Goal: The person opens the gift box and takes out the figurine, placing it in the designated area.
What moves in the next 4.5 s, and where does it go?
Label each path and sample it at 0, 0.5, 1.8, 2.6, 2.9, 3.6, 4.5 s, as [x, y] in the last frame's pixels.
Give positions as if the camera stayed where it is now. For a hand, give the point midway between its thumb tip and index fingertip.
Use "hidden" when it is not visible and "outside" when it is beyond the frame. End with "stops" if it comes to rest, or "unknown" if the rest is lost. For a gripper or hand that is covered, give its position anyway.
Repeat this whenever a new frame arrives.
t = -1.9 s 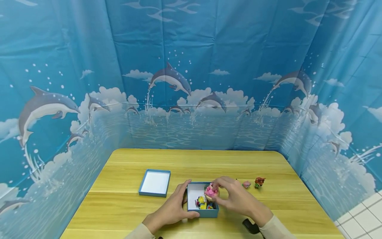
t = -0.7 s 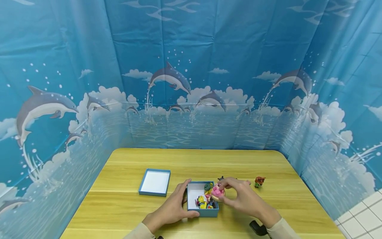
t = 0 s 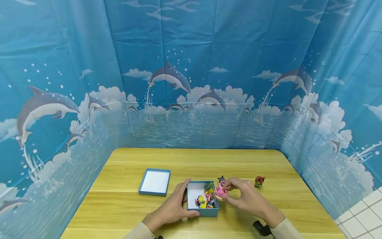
pink bear figurine: [221, 192] [223, 192] [225, 197] [226, 201] [227, 202] [228, 204] [225, 200]
right hand: [228, 193] [230, 194] [233, 199] [234, 203] [234, 204] [232, 203] [231, 199]

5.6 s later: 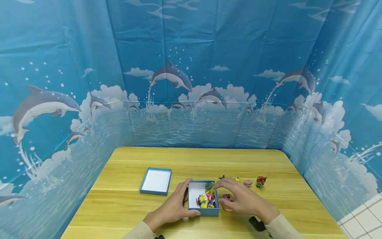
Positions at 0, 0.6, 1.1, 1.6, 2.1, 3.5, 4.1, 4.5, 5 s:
right hand: [221, 194] [214, 193] [209, 194] [207, 196] stops

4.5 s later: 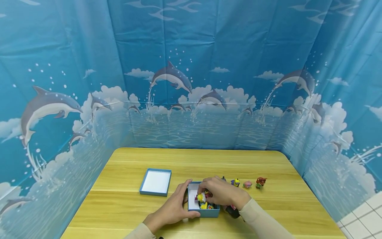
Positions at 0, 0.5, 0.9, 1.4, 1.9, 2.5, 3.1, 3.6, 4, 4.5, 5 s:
red, pink and white figurine: [203, 197] [203, 196] [203, 196] [203, 195] [203, 194] [202, 190] [205, 187] [211, 186] [219, 184] [229, 182] [236, 184]
right hand: [207, 197] [206, 197] [206, 196] [207, 196] [206, 194] [205, 190] [207, 187] [214, 185] [221, 182] [233, 182] [240, 184]

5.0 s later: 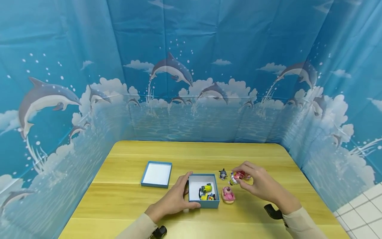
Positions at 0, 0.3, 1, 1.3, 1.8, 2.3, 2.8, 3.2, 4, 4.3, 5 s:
red, pink and white figurine: [237, 177] [238, 179] [243, 182] [243, 184] [244, 187] [243, 190] stops
right hand: [240, 177] [242, 179] [245, 182] [246, 185] [245, 186] [247, 189] [246, 190] [246, 190] [243, 187] [242, 186] [237, 185]

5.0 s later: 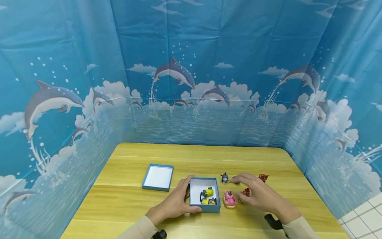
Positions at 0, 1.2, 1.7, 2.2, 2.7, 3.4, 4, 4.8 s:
right hand: [238, 189] [224, 191] [217, 196] [214, 198] [212, 201] [210, 204] [209, 202] [208, 199]

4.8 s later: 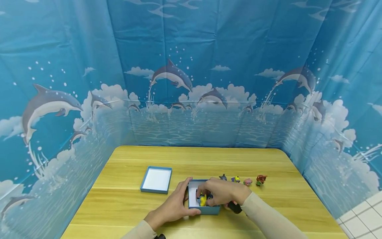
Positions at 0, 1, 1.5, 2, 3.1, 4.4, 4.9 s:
yellow and dark blue figurine: [204, 199] [203, 193] [203, 191] [202, 190] [203, 191] [205, 194] [206, 193]
right hand: [207, 201] [206, 193] [206, 191] [204, 190] [206, 191] [208, 195] [209, 193]

